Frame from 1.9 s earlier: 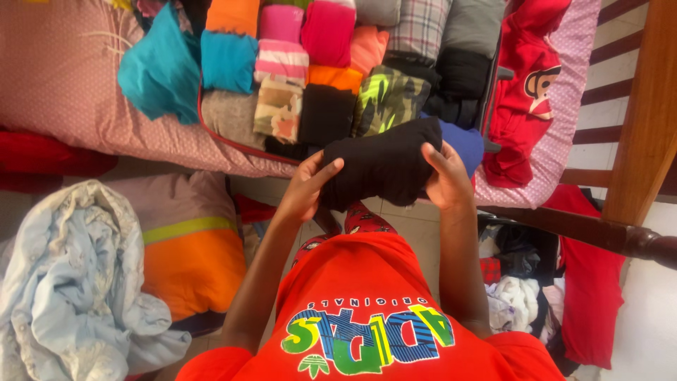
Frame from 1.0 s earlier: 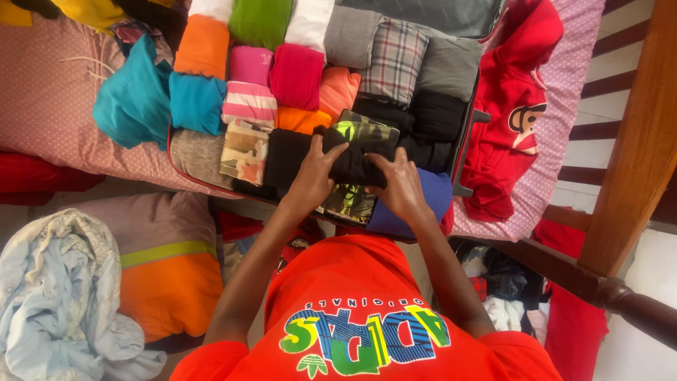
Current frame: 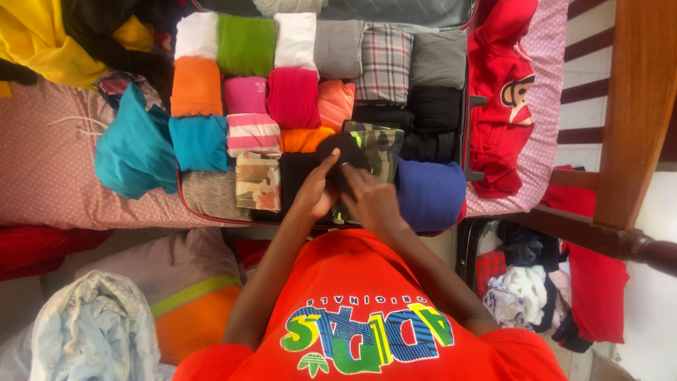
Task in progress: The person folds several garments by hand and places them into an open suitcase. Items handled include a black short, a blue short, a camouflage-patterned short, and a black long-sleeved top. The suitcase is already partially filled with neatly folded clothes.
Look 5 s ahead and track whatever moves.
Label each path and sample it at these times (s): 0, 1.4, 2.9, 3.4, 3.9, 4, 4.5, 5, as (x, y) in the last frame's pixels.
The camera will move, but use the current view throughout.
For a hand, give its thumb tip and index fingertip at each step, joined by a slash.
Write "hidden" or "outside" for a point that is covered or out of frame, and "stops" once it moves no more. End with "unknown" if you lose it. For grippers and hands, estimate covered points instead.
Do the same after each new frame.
black shorts: (343, 159) (350, 170) (350, 167) (345, 161) (343, 169) (344, 167) (362, 160) (362, 160)
loose turquoise garment: (135, 148) (135, 148) (135, 148) (135, 148) (135, 148) (135, 148) (135, 148) (77, 148)
left hand: (333, 157)/(342, 157) (340, 177)/(321, 153) (352, 170)/(333, 145) (336, 171)/(326, 148) (311, 175)/(303, 157) (311, 175)/(302, 157) (239, 189)/(237, 172) (99, 176)/(92, 166)
right hand: (341, 196)/(347, 163) (352, 179)/(356, 168) (353, 171)/(363, 147) (342, 168)/(355, 142) (312, 176)/(317, 150) (312, 176)/(317, 150) (247, 193)/(238, 176) (110, 173)/(100, 147)

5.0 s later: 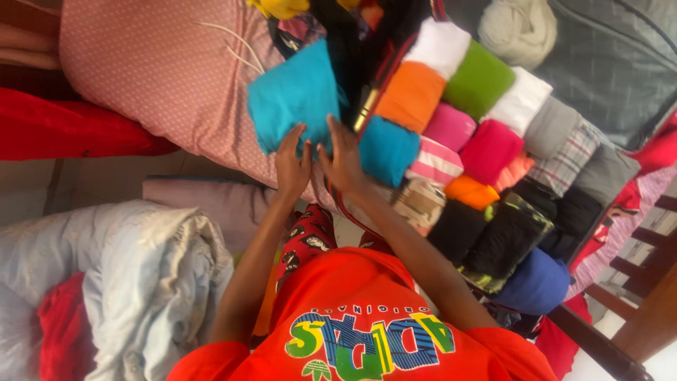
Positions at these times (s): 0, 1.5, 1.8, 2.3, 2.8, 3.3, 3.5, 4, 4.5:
yellow hoodie: (280, 6) (280, 6) (280, 6) outside (228, 31) (224, 18) (230, 28) (211, 72) (200, 65)
long black garment: (354, 48) (349, 24) outside outside outside (338, 44) (334, 33) (360, 49) (360, 49)
loose turquoise garment: (296, 97) (273, 168) stops
left hand: (308, 140)/(304, 125) (301, 60)/(303, 54) (294, 42)/(279, 40) (248, 19)/(245, 12) (237, 110)/(230, 108) (271, 34)/(225, 18) (229, 39)/(220, 41) (193, 119)/(202, 116) (208, 12)/outside
right hand: (320, 144)/(329, 115) (357, 24)/(368, 20) (338, 17)/(343, 13) (318, 12)/(313, 20) outside (296, 133)/(302, 129) (283, 115)/(299, 115) outside (276, 104)/(273, 95)

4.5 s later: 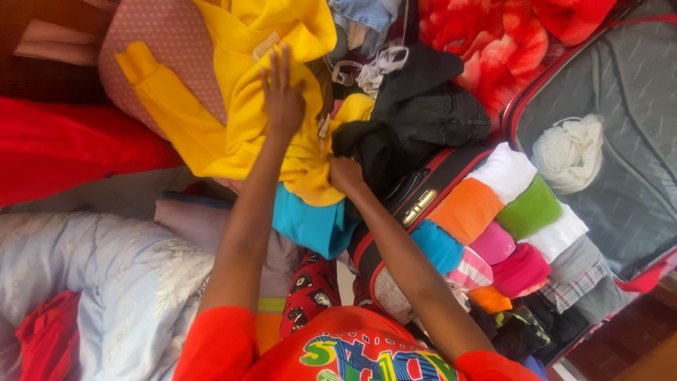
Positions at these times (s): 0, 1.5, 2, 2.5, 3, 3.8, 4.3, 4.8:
yellow hoodie: (259, 111) (241, 125) stops
mauve-grey strappy top: (376, 70) (384, 146) (388, 261) (438, 312) (440, 299) outside (544, 358) (465, 327)
light grey garment: hidden (407, 148) (476, 273) (530, 362) outside outside stops
left hand: (299, 82)/(293, 62) (352, 164)/(361, 163) (365, 239)/(380, 238) (431, 309)/(439, 302) (447, 330)/(451, 314) outside outside (431, 342)/(419, 333)
right hand: (332, 174)/(330, 162) (414, 190)/(416, 179) outside/(427, 363) (498, 374)/(521, 358) outside outside outside (514, 378)/(524, 367)

